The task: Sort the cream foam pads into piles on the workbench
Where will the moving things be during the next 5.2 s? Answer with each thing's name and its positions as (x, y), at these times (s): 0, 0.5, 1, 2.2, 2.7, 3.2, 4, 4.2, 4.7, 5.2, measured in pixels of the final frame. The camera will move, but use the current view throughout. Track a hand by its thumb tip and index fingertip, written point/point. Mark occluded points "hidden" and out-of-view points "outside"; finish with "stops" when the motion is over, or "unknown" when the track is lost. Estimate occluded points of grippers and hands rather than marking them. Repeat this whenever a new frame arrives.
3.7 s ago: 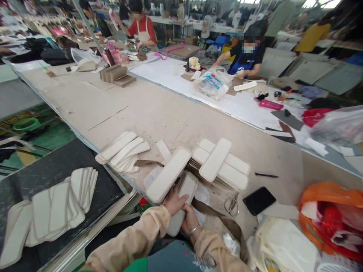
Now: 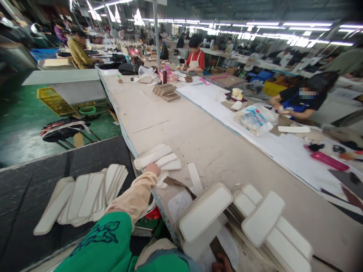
single cream foam pad: (263, 218) (263, 218) (263, 218) (263, 218) (263, 218) (263, 218) (265, 262) hidden hidden hidden
stack of cream foam pads: (166, 163) (172, 167) hidden (181, 158) (180, 163) (193, 197) outside outside hidden hidden

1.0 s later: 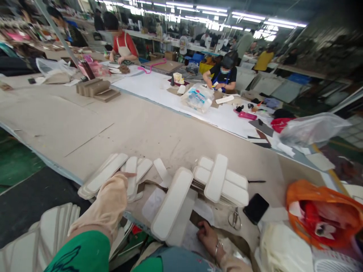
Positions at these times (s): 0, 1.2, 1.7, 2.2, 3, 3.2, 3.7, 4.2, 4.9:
single cream foam pad: (216, 178) (216, 178) (216, 178) (216, 178) (217, 217) hidden hidden hidden hidden
stack of cream foam pads: hidden (136, 162) (136, 168) (136, 209) outside outside outside hidden hidden
right hand: (200, 235)/(198, 227) (200, 235)/(199, 229) (199, 237)/(199, 230) (215, 226)/(213, 227) outside outside outside unknown

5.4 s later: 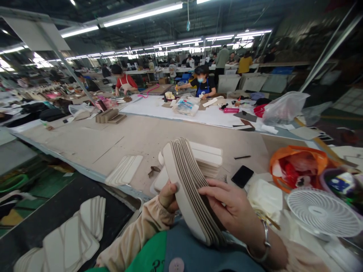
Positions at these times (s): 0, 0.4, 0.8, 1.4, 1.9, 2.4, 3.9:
single cream foam pad: hidden hidden hidden hidden (210, 192) (202, 198) (195, 187)
stack of cream foam pads: (191, 192) (190, 194) (190, 192) (207, 194) (219, 192) (224, 207) (178, 186)
right hand: (211, 195)/(199, 191) (198, 210)/(198, 196) (199, 205)/(199, 196) (211, 196)/(216, 173) (225, 209)/(224, 191) (226, 210)/(229, 196) unknown

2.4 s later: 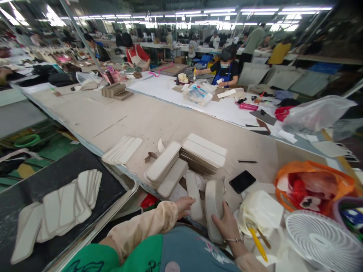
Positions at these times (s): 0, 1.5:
single cream foam pad: (193, 195) (189, 183)
stack of cream foam pads: (215, 209) (172, 178)
left hand: (198, 199)/(195, 200) (158, 199)/(161, 194)

